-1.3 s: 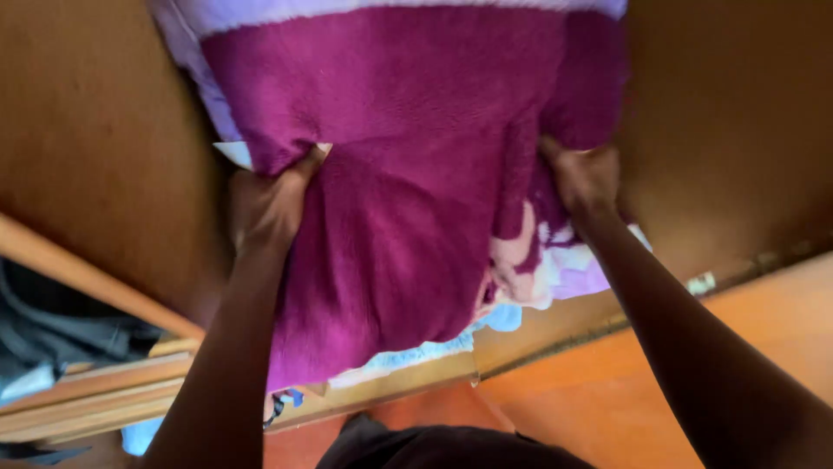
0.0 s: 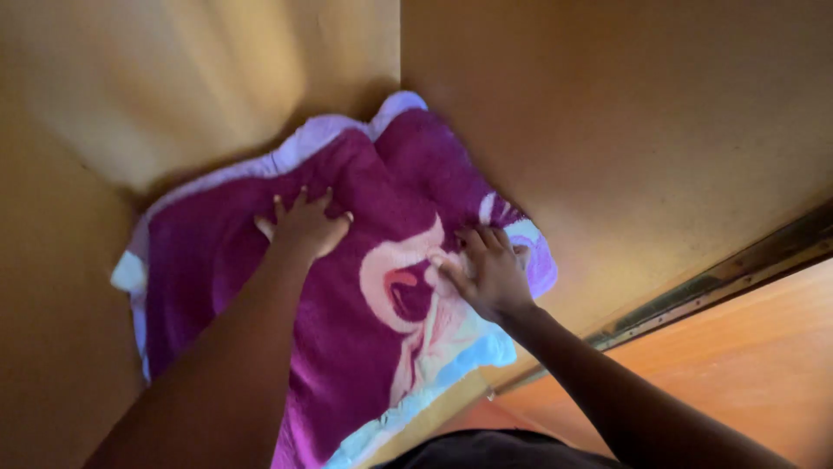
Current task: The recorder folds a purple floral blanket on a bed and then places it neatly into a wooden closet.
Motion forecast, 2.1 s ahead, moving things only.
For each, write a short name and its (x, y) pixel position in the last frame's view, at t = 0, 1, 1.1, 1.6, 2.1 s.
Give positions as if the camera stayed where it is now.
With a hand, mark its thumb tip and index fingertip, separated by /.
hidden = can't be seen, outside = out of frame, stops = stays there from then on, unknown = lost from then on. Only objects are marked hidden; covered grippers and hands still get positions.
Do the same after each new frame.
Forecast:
folded purple floral blanket: (345, 254) (353, 234) stops
left hand: (351, 218)/(328, 190) (313, 282)/(266, 259) (317, 294)/(268, 267) (363, 345)/(318, 301) outside
right hand: (438, 267)/(464, 233) (394, 250)/(403, 209) (394, 247)/(405, 209) (489, 372)/(495, 339) outside

